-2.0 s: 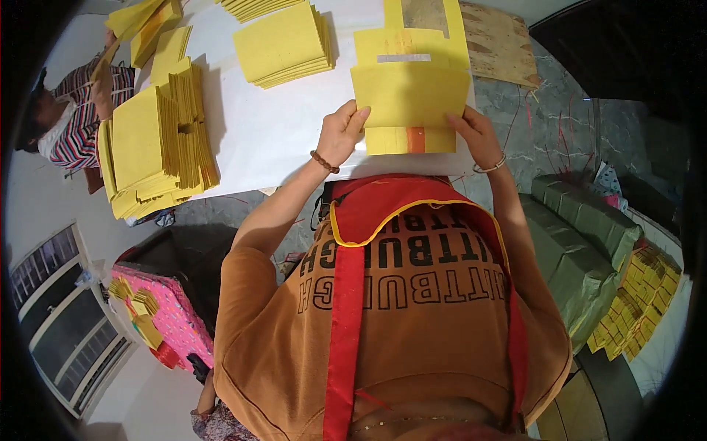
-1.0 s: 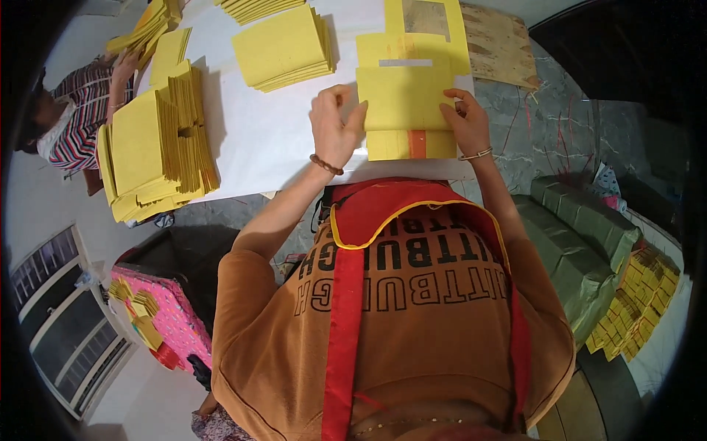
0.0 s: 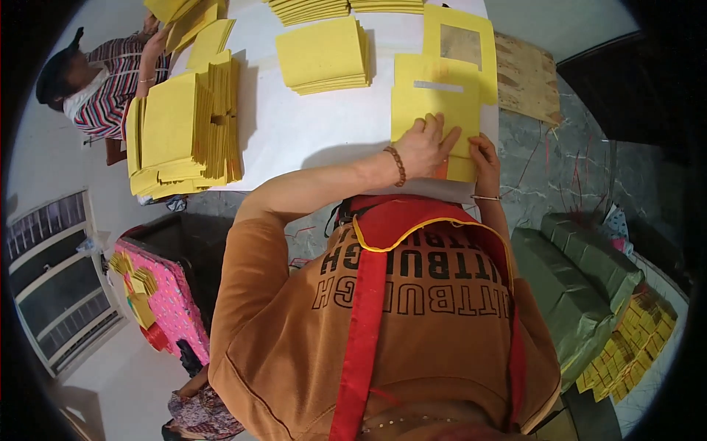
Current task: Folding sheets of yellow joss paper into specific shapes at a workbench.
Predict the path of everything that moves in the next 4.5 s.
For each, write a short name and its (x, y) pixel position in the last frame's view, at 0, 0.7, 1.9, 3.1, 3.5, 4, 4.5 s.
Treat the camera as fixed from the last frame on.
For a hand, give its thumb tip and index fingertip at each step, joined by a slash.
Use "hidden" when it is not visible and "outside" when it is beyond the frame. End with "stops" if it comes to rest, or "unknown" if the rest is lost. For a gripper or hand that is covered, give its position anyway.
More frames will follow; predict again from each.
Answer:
yellow joss paper packet with silver foil square: (435, 120) (312, 46) (327, 57) stops
left hand: (439, 155)/(452, 124) (316, 65)/(332, 44) (343, 92)/(353, 55) (409, 153)/(423, 148) (410, 179)/(431, 166) (411, 165)/(418, 158) (409, 163)/(424, 156)
right hand: (473, 147)/(472, 137) (480, 144)/(478, 136) (483, 141)/(485, 128) (479, 133)/(473, 127) (479, 133)/(472, 127) (487, 137)/(474, 127) (468, 150)/(471, 129)

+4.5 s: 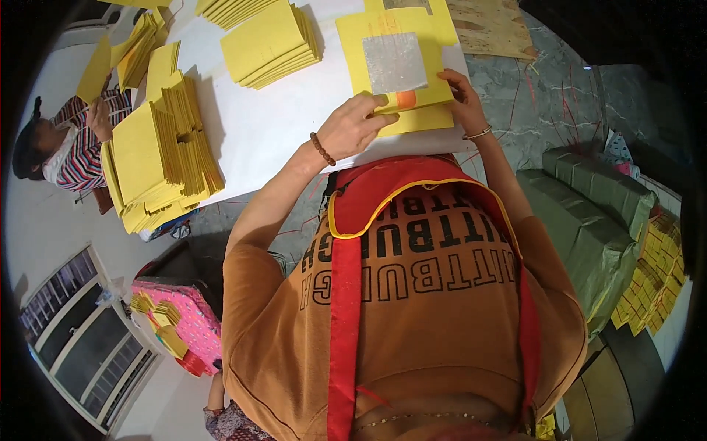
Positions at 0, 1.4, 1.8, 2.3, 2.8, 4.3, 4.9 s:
left hand: (379, 125)/(392, 113) (394, 135)/(398, 112) (396, 133)/(398, 109) (388, 107)/(387, 94) (359, 100)/(373, 83) (341, 73)/(340, 76) (402, 89)/(398, 60)
right hand: (440, 98)/(438, 75) (444, 92)/(441, 73) (443, 92)/(439, 74) (434, 99)/(436, 76) (437, 92)/(441, 72) (425, 77)/(431, 60) (400, 87)/(398, 52)

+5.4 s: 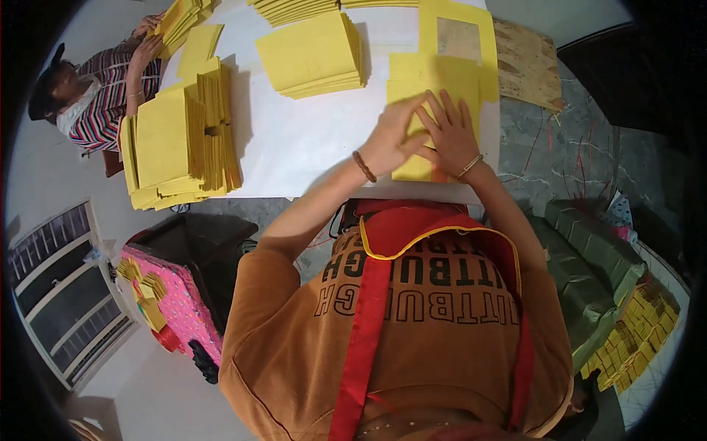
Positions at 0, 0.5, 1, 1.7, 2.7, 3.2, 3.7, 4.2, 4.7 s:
yellow joss paper packet with silver foil square: (433, 112) (430, 113) (297, 40) (313, 51) (317, 55) (308, 54) stops
left hand: (421, 131)/(420, 97) (426, 139)/(437, 122) (294, 64)/(306, 43) (310, 70)/(320, 51) (322, 89)/(326, 54) (338, 92)/(341, 55) (395, 124)/(382, 99) (401, 176)/(413, 153) (403, 154)/(405, 150)
right hand: (414, 148)/(421, 106) (448, 119)/(453, 83) (497, 123)/(501, 109) (473, 130)/(473, 119) (468, 133)/(470, 120) (490, 132)/(495, 114) (467, 136)/(474, 116) (451, 149)/(450, 140) (468, 141)/(452, 142)

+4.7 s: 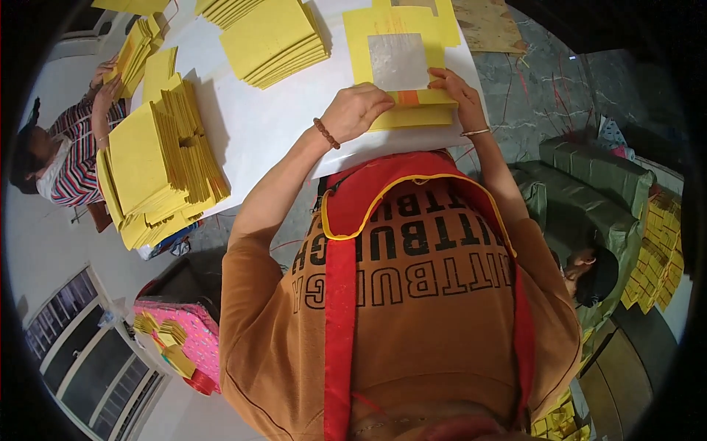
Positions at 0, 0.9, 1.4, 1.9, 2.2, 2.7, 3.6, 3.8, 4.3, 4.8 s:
yellow joss paper packet with silver foil square: (398, 62) (397, 60) (398, 58) (393, 86) (388, 69) (387, 70) (393, 71) (389, 70) (244, 24) (273, 42)
left hand: (388, 105)/(388, 102) (384, 96)/(385, 98) (366, 103)/(377, 78) (359, 119)/(367, 108) (359, 89)/(361, 90) (360, 86)/(347, 82) (405, 106)/(416, 77) (405, 98)/(414, 69) (262, 37)/(266, 11) (291, 67)/(295, 36)
right hand: (449, 79)/(432, 87) (464, 77)/(433, 83) (436, 95)/(434, 80) (438, 123)/(432, 108) (425, 79)/(429, 69) (422, 74)/(433, 56) (431, 87)/(427, 71) (440, 82)/(433, 66) (436, 86)/(443, 64) (436, 87)/(443, 65)

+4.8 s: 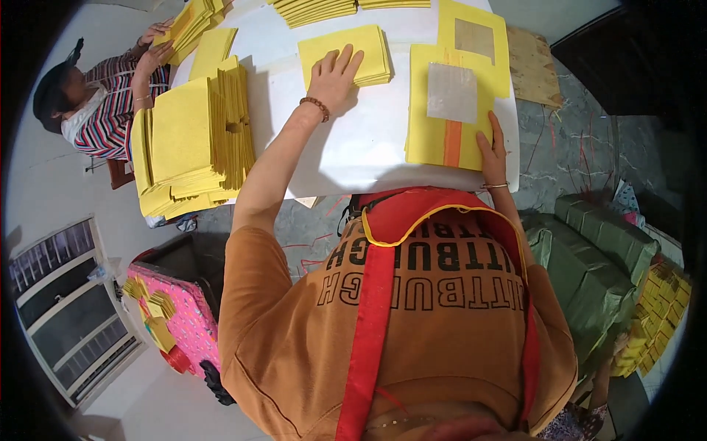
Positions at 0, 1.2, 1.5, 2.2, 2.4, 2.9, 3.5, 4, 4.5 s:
yellow joss paper packet with silver foil square: (342, 54) (331, 40) stops
left hand: (350, 81)/(361, 53) (428, 164)/(442, 139) (431, 155)/(433, 147) (429, 137)/(426, 135) (429, 135)/(426, 133) (426, 135)/(424, 137) (424, 147)/(434, 127) (409, 138)/(423, 130) (413, 106)/(406, 114)
right hand: (479, 133)/(489, 113) (477, 133)/(479, 121) (480, 130)/(479, 120) (491, 124)/(476, 119) (492, 124)/(477, 118) (496, 124)/(478, 118) (474, 141)/(481, 121) (482, 156)/(482, 140) (479, 111)/(483, 110)

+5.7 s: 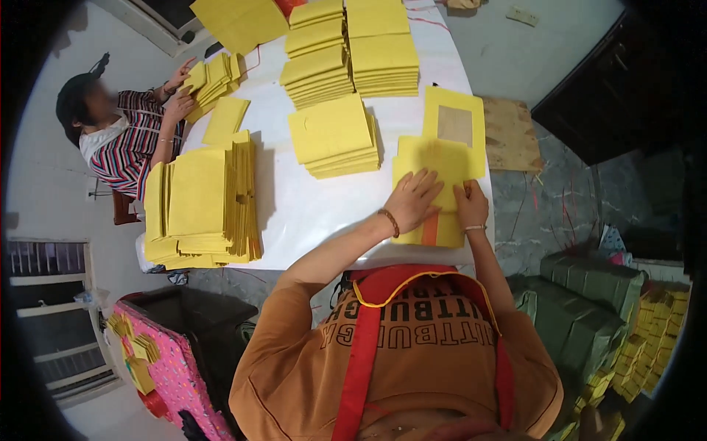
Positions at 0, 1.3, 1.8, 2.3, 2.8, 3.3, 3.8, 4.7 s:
yellow joss paper packet with silver foil square: (433, 183) (414, 170) (334, 135) (340, 135) (340, 140) hidden hidden hidden
stack of folded yellow joss paper: (335, 140) (335, 140) (335, 140) (345, 148) (344, 148) (333, 152) (333, 169) (314, 142)
left hand: (435, 210)/(441, 183) (411, 186)/(426, 167) (337, 147)/(343, 131) (335, 149)/(323, 128) (321, 139)/(319, 149) (318, 172)/(300, 152) (331, 207)/(308, 170) (312, 170)/(284, 147)
right hand: (455, 187)/(462, 189) (478, 187)/(481, 173) (389, 145)/(388, 135) (357, 133)/(371, 121) (359, 133)/(370, 124) (356, 161)/(356, 121) (355, 184)/(349, 132) (353, 162)/(343, 138)

